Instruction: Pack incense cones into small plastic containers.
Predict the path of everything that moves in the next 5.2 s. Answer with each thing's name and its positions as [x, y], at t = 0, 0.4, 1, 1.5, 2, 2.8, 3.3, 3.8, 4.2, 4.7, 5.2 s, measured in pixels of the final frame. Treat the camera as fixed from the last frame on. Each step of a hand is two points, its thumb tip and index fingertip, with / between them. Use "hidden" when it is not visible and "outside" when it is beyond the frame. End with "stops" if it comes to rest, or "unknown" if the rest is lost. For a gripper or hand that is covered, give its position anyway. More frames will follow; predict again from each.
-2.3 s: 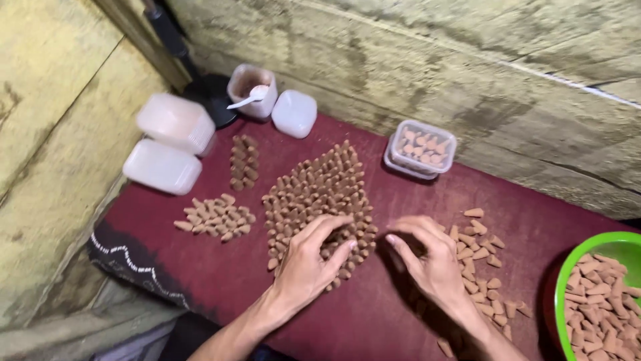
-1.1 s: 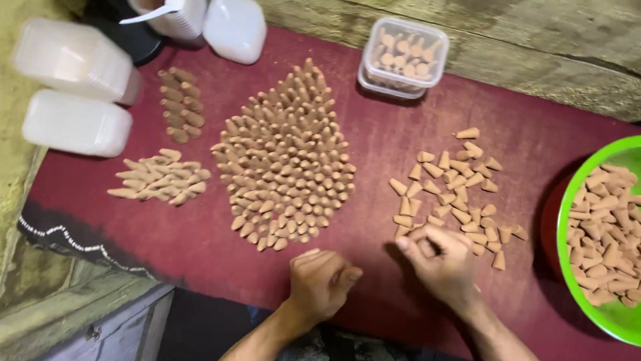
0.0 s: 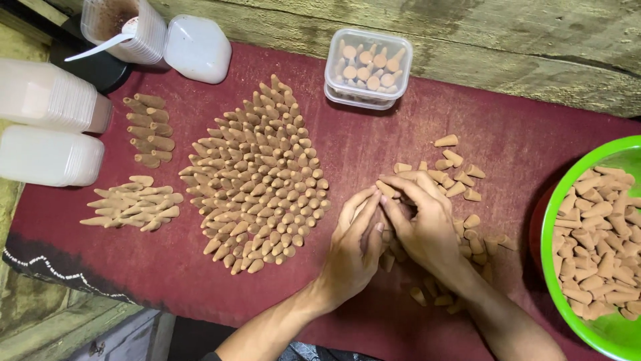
tan incense cone: [387, 189] [365, 160] [364, 139] [376, 140] stops
tan incense cone: hidden hidden hidden hidden hidden [413, 179] [412, 177] [371, 152] [363, 151] [360, 149] [373, 148]
left hand: [377, 223]/[378, 192] [375, 204]/[358, 164] [374, 186]/[362, 142] [374, 188]/[362, 143] [407, 194]/[395, 183] [414, 196]/[405, 178] [408, 195]/[404, 171] [378, 184]/[360, 152] [368, 185]/[357, 151] [369, 187]/[352, 143] [378, 186]/[367, 144]
right hand: [383, 196]/[380, 175] [366, 169]/[364, 157] [367, 146]/[366, 137] [396, 154]/[394, 140] [406, 169]/[406, 157] [417, 174]/[420, 165] [411, 180]/[412, 174] [372, 162]/[368, 150] [362, 158]/[363, 148] [363, 162]/[371, 135] [376, 158]/[375, 136]

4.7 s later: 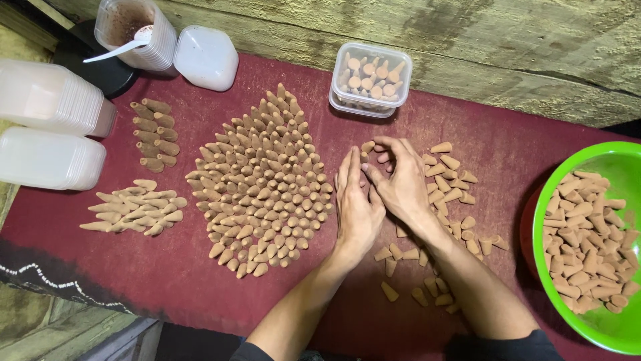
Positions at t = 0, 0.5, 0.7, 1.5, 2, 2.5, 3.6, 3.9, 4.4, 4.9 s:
tan incense cone: [364, 154] [376, 154] [387, 154] stops
tan incense cone: hidden hidden hidden [449, 159] [449, 155] [400, 149] stops
left hand: [372, 191]/[357, 149] [381, 191]/[370, 150] [390, 190]/[381, 150] [402, 192]/[372, 148] [400, 191]/[373, 148] [402, 192]/[373, 145] [403, 191]/[377, 143] [402, 190]/[375, 145] [405, 189]/[393, 171] [405, 186]/[390, 173]
right hand: [367, 167]/[374, 141] [379, 164]/[378, 142] [388, 162]/[389, 141] [452, 161]/[454, 145] [449, 165]/[447, 149] [400, 155]/[399, 144] [399, 154]/[398, 138] [416, 159]/[418, 142] [469, 184]/[465, 172] [441, 181]/[437, 170]

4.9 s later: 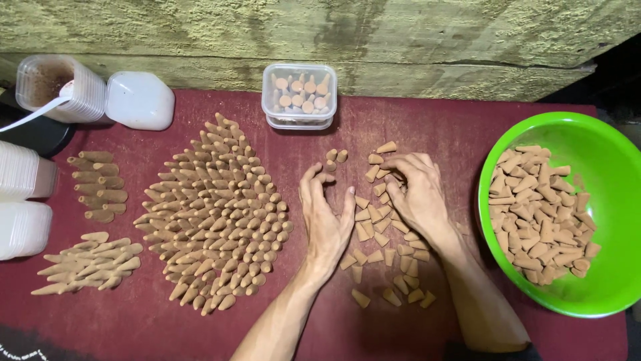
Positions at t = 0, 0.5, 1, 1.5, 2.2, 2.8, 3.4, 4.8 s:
tan incense cone: [384, 173] [379, 171] [339, 167] stops
left hand: [352, 192]/[334, 182] [342, 195]/[315, 169] [343, 196]/[315, 168] [342, 197]/[319, 167] [348, 200]/[314, 158] [351, 201]/[316, 158] [353, 197]/[316, 158] [334, 200]/[322, 183]
right hand: [390, 180]/[384, 171] [384, 178]/[378, 167] [341, 174]/[341, 164] [342, 173]/[342, 163] [342, 174]/[349, 152] [339, 175]/[344, 154] [374, 172]/[379, 150] [339, 188]/[337, 181]

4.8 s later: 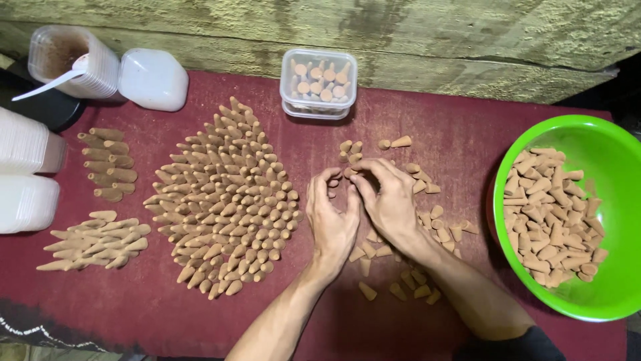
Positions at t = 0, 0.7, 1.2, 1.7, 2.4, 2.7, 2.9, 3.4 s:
tan incense cone: hidden hidden hidden hidden [418, 191] [378, 182] [362, 170] [356, 168]
left hand: [349, 189]/[339, 171] [345, 194]/[335, 167] [364, 194]/[349, 167] [406, 216]/[398, 196] [385, 200]/[381, 187] [371, 191]/[368, 175] [360, 189]/[352, 170] [359, 190]/[341, 164]
right hand: [354, 178]/[353, 171] [345, 173]/[343, 166] [396, 176]/[399, 169] [432, 192]/[424, 184] [422, 193]/[419, 185] [383, 185]/[379, 175] [366, 177]/[363, 167] [358, 174]/[357, 166]

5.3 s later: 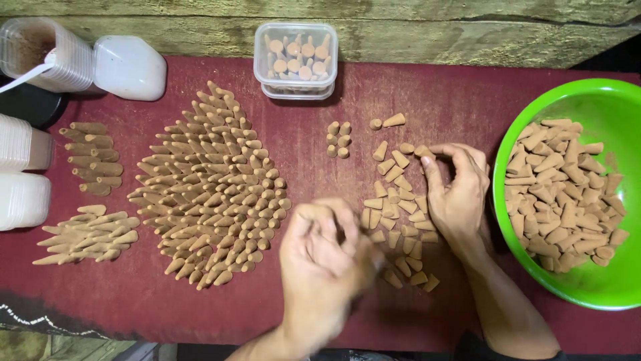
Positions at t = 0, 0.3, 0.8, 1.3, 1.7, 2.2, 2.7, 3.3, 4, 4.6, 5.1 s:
tan incense cone: [424, 152] [385, 166] [336, 164] [334, 159] stops
left hand: [384, 257]/[333, 240] [357, 223]/[340, 201] [343, 214]/[330, 171] [341, 206]/[327, 161] [343, 206]/[325, 161] [353, 206]/[340, 171] [381, 231]/[373, 209] [381, 244]/[369, 203] [384, 241]/[379, 220] [376, 228]/[373, 212] [362, 215]/[352, 196]
right hand: [427, 158]/[431, 152] [382, 174]/[386, 163] [333, 168]/[334, 161] [330, 163]/[327, 157] [329, 163]/[333, 155] [397, 159]/[404, 150] [372, 187]/[382, 181] [386, 185]/[388, 184] [386, 221]/[381, 215] [388, 218]/[383, 209] [387, 187]/[378, 174]

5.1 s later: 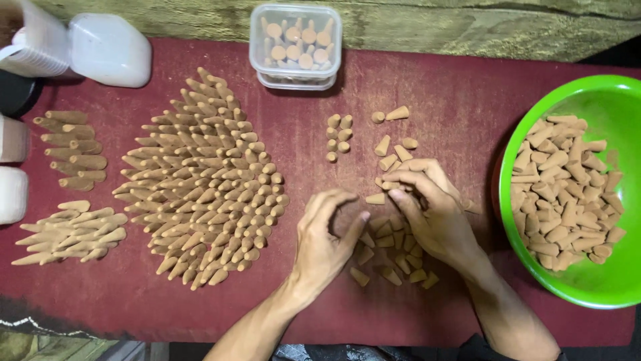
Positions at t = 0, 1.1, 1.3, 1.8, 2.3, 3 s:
tan incense cone: [391, 186] [343, 158] stops
tan incense cone: hidden hidden hidden [408, 177] [408, 177] [373, 182]
left hand: [367, 218]/[357, 198] [343, 203]/[323, 163] [345, 205]/[325, 163] [351, 209]/[328, 166] [356, 204]/[338, 169] [352, 195]/[345, 184]
right hand: [393, 190]/[384, 175] [341, 162]/[341, 155] [340, 162]/[341, 156] [420, 167]/[420, 160] [417, 179]/[415, 174] [384, 185]/[374, 178]

